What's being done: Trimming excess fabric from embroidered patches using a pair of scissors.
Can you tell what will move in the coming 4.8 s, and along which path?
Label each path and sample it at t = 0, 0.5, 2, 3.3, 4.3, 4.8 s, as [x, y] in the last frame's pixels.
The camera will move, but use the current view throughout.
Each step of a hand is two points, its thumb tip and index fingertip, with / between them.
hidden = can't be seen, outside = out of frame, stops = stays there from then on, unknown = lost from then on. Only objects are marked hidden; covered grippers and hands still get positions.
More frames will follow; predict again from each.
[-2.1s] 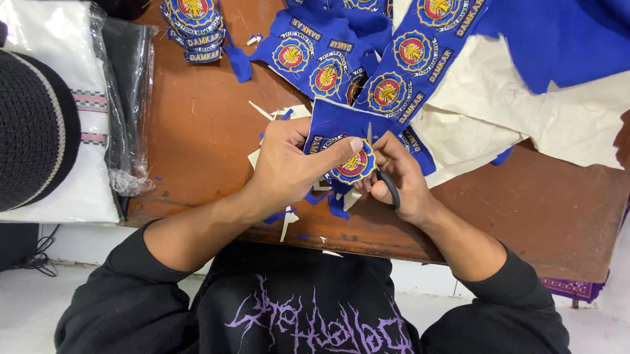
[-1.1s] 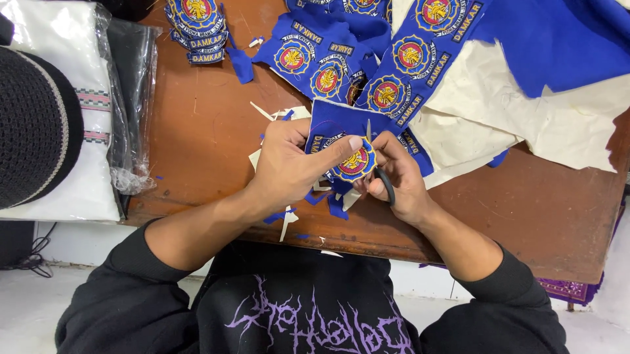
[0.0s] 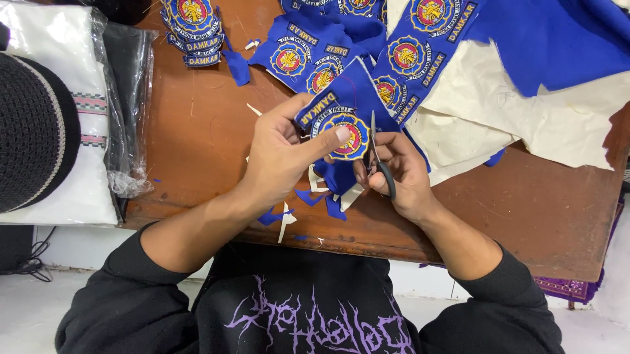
black-handled scissors: [376, 157] [358, 154] stops
blue fabric piece with one embroidered DAMKAR patch: [345, 123] [338, 110] [347, 115] [347, 117] [346, 119] [340, 126]
left hand: [349, 131]/[342, 109] [333, 106]/[339, 99] [348, 143]/[344, 147] [350, 144]/[343, 151] [348, 136]/[346, 139] [348, 140]/[339, 152]
right hand: [370, 179]/[365, 144] [356, 181]/[353, 153] [370, 186]/[348, 150] [370, 189]/[351, 151] [368, 190]/[361, 160] [366, 189]/[354, 148]

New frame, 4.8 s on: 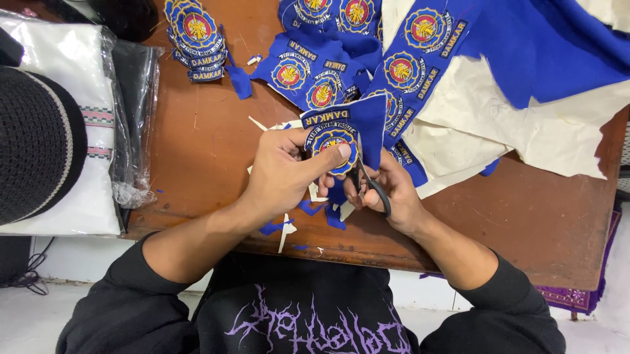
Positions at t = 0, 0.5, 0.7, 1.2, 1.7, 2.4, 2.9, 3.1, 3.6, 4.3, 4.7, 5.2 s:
left hand: [347, 150]/[339, 162] [345, 150]/[338, 159] [344, 150]/[337, 157] [352, 146]/[344, 159] [352, 146]/[340, 163] [350, 148]/[339, 163] [347, 142]/[341, 151] [349, 150]/[341, 163] [357, 148]/[338, 174] [360, 149]/[348, 171] [349, 148]/[338, 168] [344, 151]/[339, 163]
right hand: [364, 198]/[353, 158] [367, 197]/[353, 163] [367, 197]/[353, 166] [366, 194]/[356, 147] [364, 192]/[357, 144] [363, 194]/[358, 145] [356, 194]/[350, 155] [360, 193]/[349, 148] [363, 193]/[352, 144] [363, 194]/[354, 144] [360, 195]/[353, 146] [362, 195]/[352, 152]

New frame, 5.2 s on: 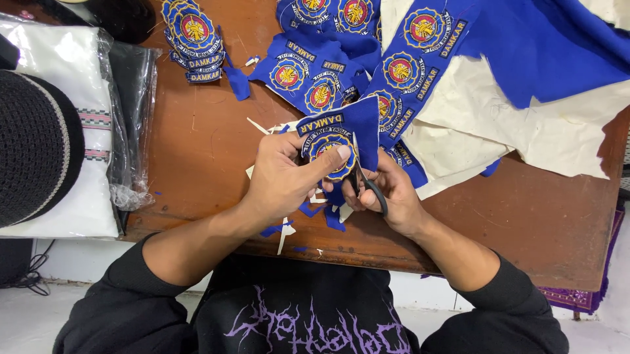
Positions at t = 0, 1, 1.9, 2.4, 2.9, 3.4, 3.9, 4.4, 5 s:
right hand: [361, 197]/[350, 154] [369, 201]/[352, 156] [367, 200]/[354, 152] [365, 200]/[352, 154] [367, 202]/[358, 170] [369, 203]/[352, 165] [367, 201]/[351, 163] [368, 205]/[353, 168] [367, 204]/[355, 176]

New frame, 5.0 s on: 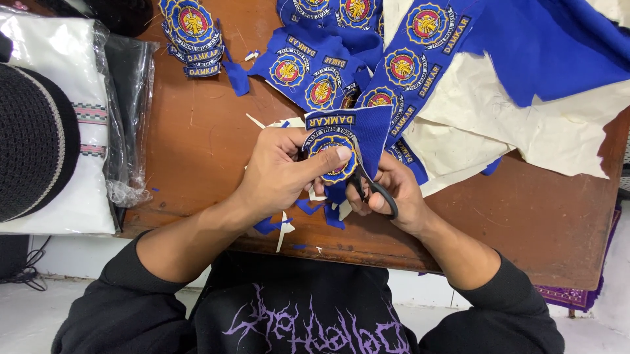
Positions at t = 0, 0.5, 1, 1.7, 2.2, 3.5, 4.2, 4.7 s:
left hand: [342, 154]/[335, 165] [345, 159]/[339, 167] [346, 157]/[341, 166] [351, 156]/[347, 166] [347, 153]/[347, 145] [345, 151]/[346, 148] [341, 156]/[341, 158] [345, 156]/[344, 157]
right hand: [368, 203]/[356, 174] [372, 205]/[349, 159] [370, 205]/[361, 136] [371, 203]/[364, 137] [368, 205]/[360, 147] [367, 204]/[362, 154] stops

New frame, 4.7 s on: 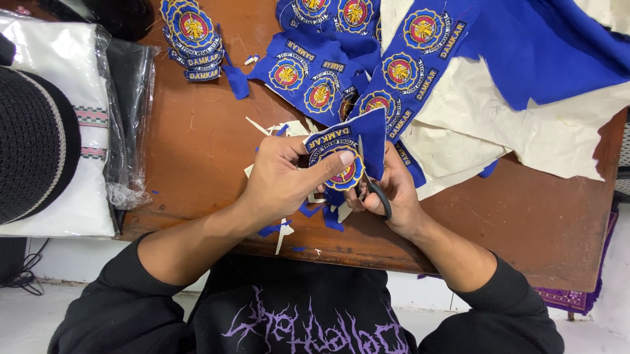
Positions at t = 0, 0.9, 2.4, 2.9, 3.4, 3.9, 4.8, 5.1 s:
black-handled scissors: [364, 173] [366, 174] [363, 175] [362, 174] [363, 174] [362, 175] [351, 178] [382, 170]
blue fabric piece with one embroidered DAMKAR patch: [345, 149] [345, 151] [341, 152] [340, 151] [340, 152] [339, 153] [317, 113] [318, 120]
left hand: [343, 158]/[342, 160] [342, 159]/[341, 159] [347, 156]/[347, 152] [343, 155]/[344, 153] [343, 157]/[345, 154] [339, 156]/[340, 150] [324, 118]/[323, 112] [324, 116]/[324, 114]
right hand: [366, 204]/[360, 156] [364, 204]/[361, 152] [362, 204]/[361, 159] [361, 203]/[361, 156] [360, 203]/[361, 158] [360, 204]/[362, 158] [353, 203]/[357, 172] [373, 193]/[382, 167]

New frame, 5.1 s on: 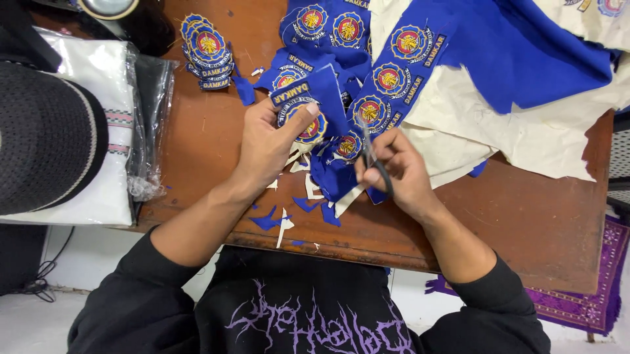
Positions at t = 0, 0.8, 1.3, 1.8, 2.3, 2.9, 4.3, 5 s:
black-handled scissors: [371, 154] [392, 137] [385, 140] [401, 133] [407, 124] [410, 122] [401, 130] [404, 132]
blue fabric piece with one embroidered DAMKAR patch: [311, 108] [349, 149] [345, 149] [355, 138] [357, 128] [360, 123] [351, 141] [349, 139]
left hand: [316, 103]/[316, 103] [357, 145]/[360, 130] [351, 148]/[349, 116] [343, 132]/[344, 122] [350, 137]/[348, 139] [356, 153]/[350, 129] [358, 151]/[351, 141] [362, 156]/[356, 148]
right hand: [363, 175]/[372, 153] [364, 148]/[394, 125] [359, 153]/[388, 128] [368, 139]/[402, 114] [372, 136]/[407, 116] [379, 135]/[410, 119] [372, 142]/[402, 129] [375, 141]/[409, 129]

